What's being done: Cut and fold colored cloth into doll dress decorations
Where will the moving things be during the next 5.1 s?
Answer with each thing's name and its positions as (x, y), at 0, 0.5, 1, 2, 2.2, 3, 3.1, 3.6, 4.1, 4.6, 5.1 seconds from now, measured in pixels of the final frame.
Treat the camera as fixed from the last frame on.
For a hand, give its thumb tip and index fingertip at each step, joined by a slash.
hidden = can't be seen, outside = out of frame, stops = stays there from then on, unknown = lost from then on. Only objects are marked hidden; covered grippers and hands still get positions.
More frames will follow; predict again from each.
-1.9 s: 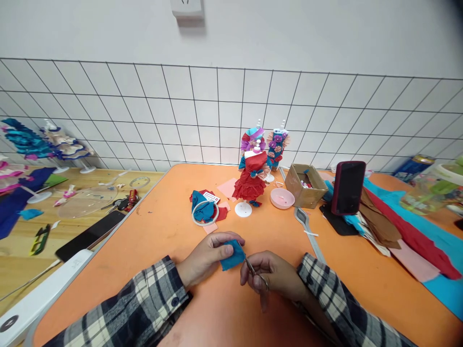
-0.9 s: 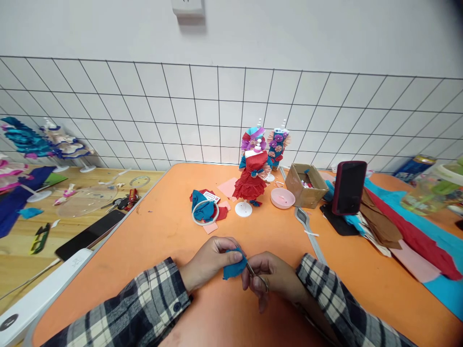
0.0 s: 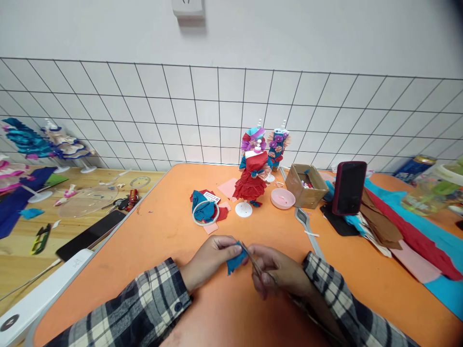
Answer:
small teal cloth piece: (236, 259) (230, 249) (225, 250) (219, 226) (219, 227) (213, 236) (212, 238) (213, 224) hidden hidden hidden
small metal scissors: (255, 265) (268, 240) hidden hidden hidden (262, 233) stops
pink cloth strip: (211, 228) (211, 228) (211, 228) (211, 228) (211, 228) (211, 228) (211, 228) (211, 228) (200, 240) (211, 263) (236, 245)
left hand: (243, 248)/(244, 259) (238, 238)/(238, 232) (230, 243)/(225, 238) (206, 219)/(210, 220) (210, 225)/(213, 227) (210, 224)/(213, 226) (210, 224)/(213, 227) (207, 222)/(212, 223) (207, 226)/(210, 228) (207, 222)/(211, 214) (246, 253)/(242, 252)
right hand: (261, 277)/(245, 270) (269, 253)/(266, 232) (224, 243)/(226, 239) (229, 233)/(222, 232) (233, 229)/(225, 228) (206, 263)/(201, 256) (207, 267)/(200, 260) (218, 240)/(216, 229) (204, 264)/(199, 249) (211, 257)/(212, 255) (245, 242)/(243, 247)

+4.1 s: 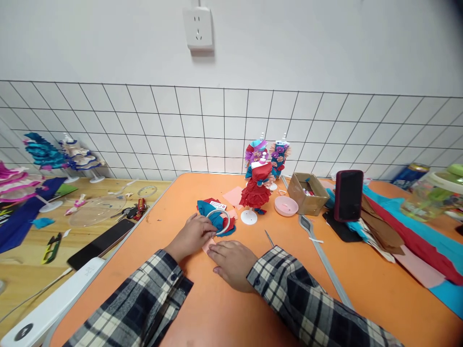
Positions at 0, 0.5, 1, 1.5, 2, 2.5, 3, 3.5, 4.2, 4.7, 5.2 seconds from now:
small metal scissors: (270, 238) (270, 238) (270, 238) (271, 240) (273, 242) (269, 241) (263, 261) (265, 268) (263, 268) (265, 282) (264, 274)
pink cloth strip: (209, 247) (220, 270) (245, 250) (247, 248) (242, 244) (233, 242) (237, 245) (241, 251) (240, 253) (238, 257) (239, 263)
left hand: (215, 233)/(217, 235) (216, 229)/(219, 222) (255, 258)/(251, 258) (247, 251)/(243, 265) (242, 245)/(243, 248) (238, 238)/(239, 243) (243, 244)/(243, 244) (247, 252)/(246, 247) (249, 254)/(247, 252) (246, 262)/(247, 260) (252, 267)/(245, 273)
right hand: (214, 271)/(208, 255) (220, 264)/(221, 261) (253, 248)/(252, 253) (264, 238)/(263, 246) (275, 243)/(274, 242) (277, 251)/(271, 247) (257, 276)/(256, 277) (257, 280)/(256, 279) (257, 285)/(257, 283) (258, 302)/(253, 296) (270, 296)/(255, 300)

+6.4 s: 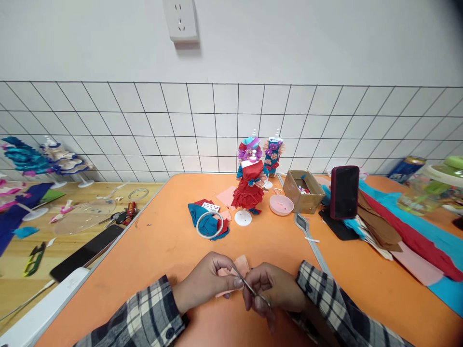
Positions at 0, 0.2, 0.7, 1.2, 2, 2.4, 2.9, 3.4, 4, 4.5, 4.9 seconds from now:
small metal scissors: (251, 289) (251, 290) (250, 285) (252, 271) (258, 257) (282, 232) (268, 267) (277, 236) (257, 288) (253, 285) (252, 284)
pink cloth strip: (229, 275) (228, 274) (229, 276) (232, 268) (236, 264) (243, 249) (245, 273) (244, 260) (229, 255) (232, 262) (236, 264)
left hand: (246, 284)/(238, 290) (248, 284)/(240, 291) (247, 283)/(241, 292) (240, 272)/(241, 276) (243, 270)/(244, 251) (235, 254)/(219, 259) (246, 274)/(246, 282) (237, 269)/(234, 279) (237, 260)/(240, 244) (242, 265)/(243, 242) (237, 270)/(233, 226)
right hand: (254, 308)/(246, 309) (251, 309)/(246, 308) (249, 303)/(247, 305) (241, 275)/(247, 269) (247, 261)/(258, 260) (263, 240)/(276, 237) (253, 265)/(265, 266) (261, 245)/(272, 241) (251, 305)/(248, 297) (243, 298)/(246, 307) (248, 306)/(244, 313)

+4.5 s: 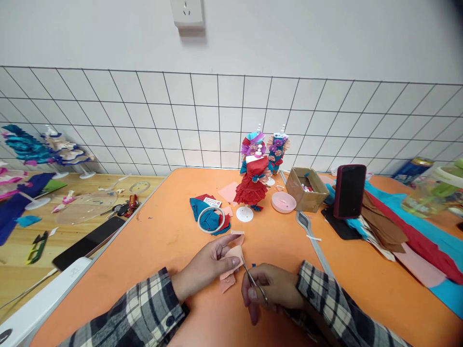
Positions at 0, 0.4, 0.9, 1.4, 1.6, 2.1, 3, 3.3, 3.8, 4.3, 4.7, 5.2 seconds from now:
small metal scissors: (254, 280) (253, 280) (253, 282) (252, 278) (253, 281) (253, 290) (254, 288) (254, 290) (252, 289) (264, 252) (266, 243) (255, 234)
pink cloth strip: (233, 257) (237, 260) (235, 269) (232, 265) (234, 267) (234, 279) (233, 278) (234, 281) (235, 283) (230, 258) (225, 259) (222, 254)
left hand: (243, 261)/(245, 238) (238, 266)/(235, 222) (242, 268)/(243, 244) (244, 271)/(237, 280) (241, 271)/(247, 263) (245, 279)/(242, 284) (246, 276)/(239, 284) (248, 283)/(243, 287) (250, 287)/(245, 287) (239, 251)/(239, 263) (234, 254)/(237, 247) (232, 255)/(237, 247)
right hand: (244, 294)/(247, 302) (249, 301)/(244, 308) (255, 302)/(243, 313) (255, 296)/(243, 309) (255, 297)/(242, 310) (259, 311)/(248, 327) (258, 307)/(246, 322) (259, 312)/(248, 326) (255, 311)/(250, 323) (257, 269)/(259, 258) (265, 258)/(263, 234) (239, 265)/(224, 253)

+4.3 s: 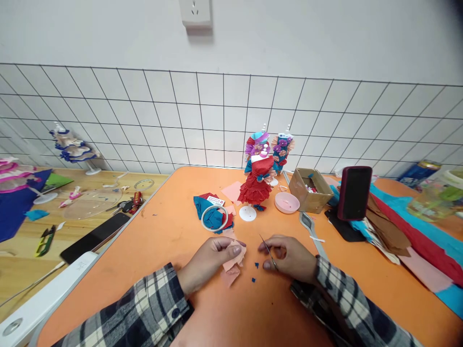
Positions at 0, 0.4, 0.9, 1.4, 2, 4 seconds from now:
small metal scissors: (268, 251) (269, 243) (258, 233) stops
pink cloth strip: (234, 255) (229, 256) (226, 251) (214, 244) hidden (204, 232)
left hand: (243, 249)/(243, 261) (237, 252)/(240, 245) (236, 253)/(240, 246) (206, 263)/(213, 258) (207, 239)/(216, 238) (233, 259)/(248, 256)
right hand: (261, 268)/(263, 257) (268, 257)/(266, 234) (242, 264)/(227, 251) (234, 236)/(228, 234) (219, 225)/(217, 225) unknown

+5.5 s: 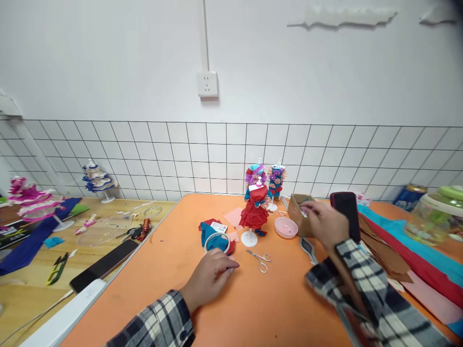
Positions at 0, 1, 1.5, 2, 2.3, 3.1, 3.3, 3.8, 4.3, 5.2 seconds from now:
small white strip: hidden (317, 264) (285, 249) (251, 277) (254, 256) (260, 261) (261, 264) (257, 273) (255, 265) (252, 278)
left hand: (231, 269)/(239, 269) (237, 283)/(249, 284) (247, 266)/(253, 268) (254, 274)/(252, 286) (248, 266)/(257, 265) (256, 288)/(265, 266) (259, 300)/(265, 269) (258, 279)/(267, 277) (255, 273)/(260, 277) (258, 283)/(262, 288)
right hand: (302, 212)/(297, 211) (318, 259)/(325, 272) (291, 254)/(293, 259) (256, 276)/(258, 282) (263, 274)/(258, 268) (264, 275)/(259, 272) (266, 276)/(262, 277) (260, 279)/(257, 283) (259, 280)/(251, 276) (259, 283)/(253, 285)

